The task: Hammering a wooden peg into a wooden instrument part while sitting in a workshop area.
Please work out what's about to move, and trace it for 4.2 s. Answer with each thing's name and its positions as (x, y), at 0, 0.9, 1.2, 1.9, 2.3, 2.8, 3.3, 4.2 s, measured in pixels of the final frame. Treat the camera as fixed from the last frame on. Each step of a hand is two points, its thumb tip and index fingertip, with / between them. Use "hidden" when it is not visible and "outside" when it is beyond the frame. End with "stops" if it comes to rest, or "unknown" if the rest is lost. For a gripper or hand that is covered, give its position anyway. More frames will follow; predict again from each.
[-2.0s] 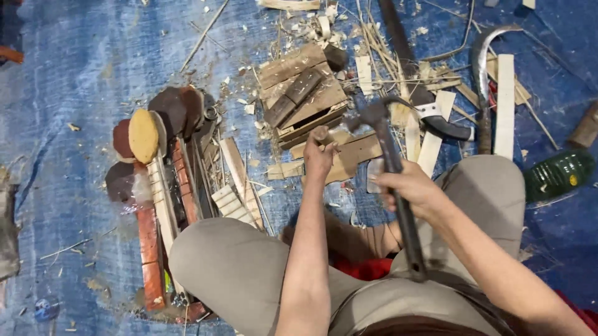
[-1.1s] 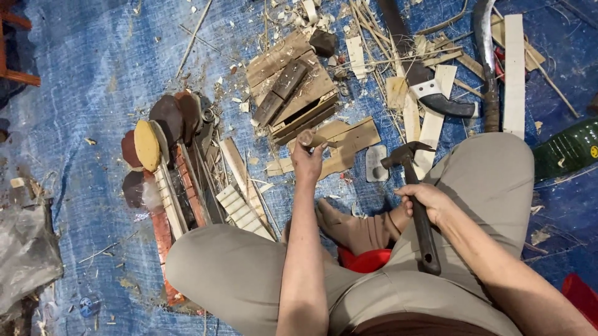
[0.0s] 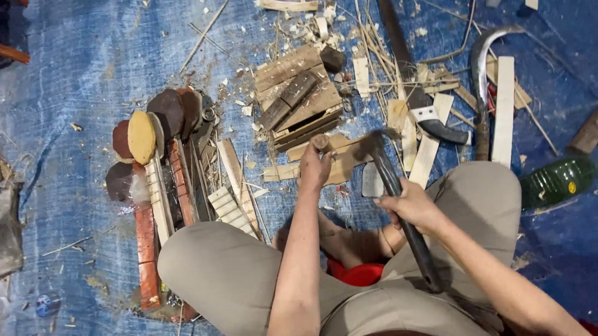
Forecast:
black-handled claw hammer: (398, 201) (446, 107) (369, 163) (425, 216) (419, 214) (419, 215) (411, 214) (373, 151)
right hand: (378, 202)/(386, 199) (358, 115)/(374, 114) (364, 175)/(372, 162) (406, 208)/(410, 210) (400, 209)/(405, 208) (400, 210)/(405, 209) (394, 211)/(399, 213) (364, 171)/(372, 155)

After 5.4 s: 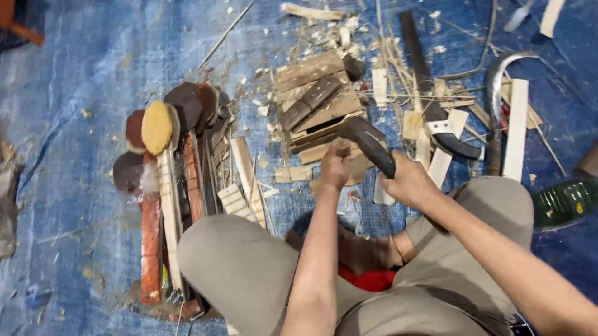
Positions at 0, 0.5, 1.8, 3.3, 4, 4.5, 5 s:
black-handled claw hammer: (389, 168) (438, 230) (425, 224) (418, 152) (406, 199) (427, 223) (421, 223)
wooden-handled chisel: (342, 149) (333, 148) (330, 155) (346, 153) (341, 154) (334, 151) (311, 164)
left hand: (352, 151)/(343, 136) (344, 158)/(336, 145) (343, 162)/(337, 147) (353, 156)/(347, 150) (349, 158)/(345, 154) (345, 161)/(333, 150) (315, 164)/(302, 157)
right hand: (382, 177)/(389, 168) (417, 221)/(423, 222) (407, 220)/(412, 221) (402, 163)/(410, 161) (388, 203)/(398, 201) (407, 216)/(412, 217) (402, 216)/(406, 217)

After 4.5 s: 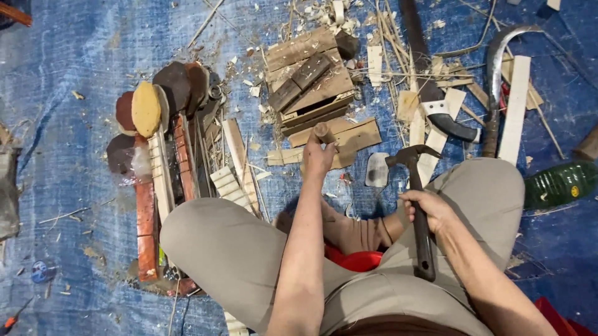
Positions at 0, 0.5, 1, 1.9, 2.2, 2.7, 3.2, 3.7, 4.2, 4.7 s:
black-handled claw hammer: (419, 204) (412, 205) (410, 204) (410, 203) (409, 203) (480, 81) (393, 91) (385, 149) (428, 211) (419, 206)
wooden-handled chisel: (324, 134) (303, 148) (314, 133) (315, 135) (321, 130) (325, 130) (329, 127) (329, 130) (315, 128) (318, 133)
left hand: (335, 144)/(323, 133) (307, 148)/(293, 141) (325, 136)/(310, 126) (329, 139)/(316, 132) (336, 135)/(325, 131) (339, 133)/(325, 123) (339, 134)/(330, 128) (339, 134)/(329, 120) (326, 134)/(313, 123) (329, 138)/(319, 125)
right hand: (399, 198)/(404, 199) (393, 198)/(398, 200) (392, 196)/(394, 197) (391, 197)/(394, 198) (390, 199)/(393, 199) (400, 101)/(417, 92) (369, 121)/(382, 111) (373, 158)/(379, 148) (408, 203)/(414, 204) (401, 201)/(405, 200)

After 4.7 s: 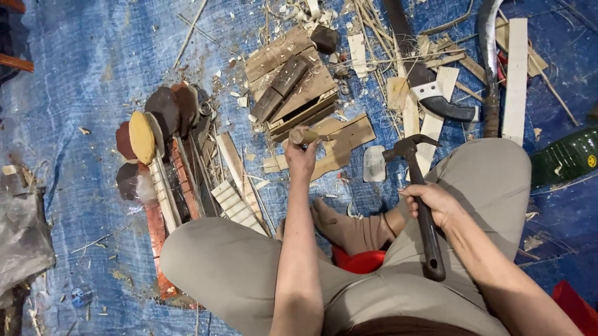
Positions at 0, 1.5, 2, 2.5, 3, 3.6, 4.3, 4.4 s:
black-handled claw hammer: (421, 198) (383, 162) (362, 139) (481, 80) (412, 81) (407, 170) (423, 198) (422, 198)
wooden-handled chisel: (307, 136) (313, 130) (318, 128) (319, 129) (320, 126) (310, 131) (305, 141) (306, 141)
left hand: (319, 140)/(306, 128) (326, 136)/(317, 130) (330, 129)/(319, 119) (330, 129)/(319, 123) (327, 133)/(319, 123) (323, 139)/(308, 126) (319, 144)/(307, 132) (321, 145)/(308, 132)
right hand: (402, 195)/(406, 193) (368, 179)/(373, 173) (361, 156)/(364, 142) (358, 134)/(368, 130) (351, 42)/(371, 54) (380, 176)/(387, 171) (404, 193)/(408, 193) (403, 193)/(407, 193)

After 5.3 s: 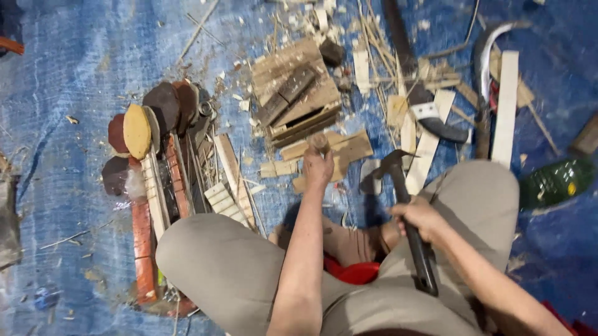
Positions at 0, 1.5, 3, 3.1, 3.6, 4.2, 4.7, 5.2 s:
black-handled claw hammer: (407, 213) (378, 177) (408, 213) (409, 213) (394, 173) (365, 147) (366, 162) (413, 216)
wooden-handled chisel: (320, 147) (320, 141) (313, 147) (317, 145) (321, 146) (323, 140) (321, 141) (302, 144)
left hand: (330, 150)/(324, 144) (331, 148)/(318, 135) (326, 155)/(319, 144) (329, 154)/(322, 143) (332, 151)/(324, 142) (330, 147)/(325, 139) (334, 150)/(328, 138) (318, 149)/(304, 137)
right hand: (389, 209)/(395, 211) (365, 186)/(373, 180) (390, 211)/(394, 211) (390, 211)/(394, 212) (375, 193)/(383, 183) (351, 169)/(363, 161) (360, 170)/(371, 163) (394, 210)/(399, 210)

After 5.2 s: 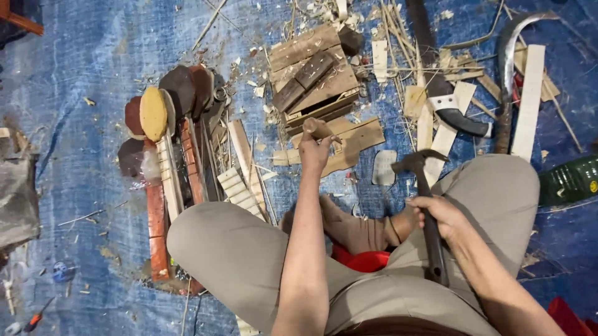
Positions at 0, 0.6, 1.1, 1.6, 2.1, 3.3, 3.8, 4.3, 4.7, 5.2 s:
black-handled claw hammer: (427, 208) (420, 200) (421, 201) (421, 201) (430, 103) (408, 169) (424, 197) (422, 199) (420, 200) (431, 107)
wooden-handled chisel: (319, 131) (324, 137) (327, 136) (332, 137) (337, 136) (330, 138) (321, 133) (323, 136) (329, 134) (332, 134)
left hand: (335, 136)/(321, 124) (338, 146)/(329, 131) (342, 144)/(333, 131) (344, 145)/(338, 137) (347, 141)/(339, 139) (340, 143)/(332, 135) (337, 140)/(324, 130) (335, 144)/(325, 132) (342, 141)/(332, 135) (345, 142)/(335, 136)
right hand: (407, 202)/(412, 202) (402, 196)/(407, 197) (402, 197)/(407, 197) (402, 199)/(405, 199) (376, 141)/(390, 136) (388, 173)/(393, 171) (406, 194)/(410, 195) (402, 196)/(407, 197) (401, 200)/(405, 199) (375, 143)/(386, 138)

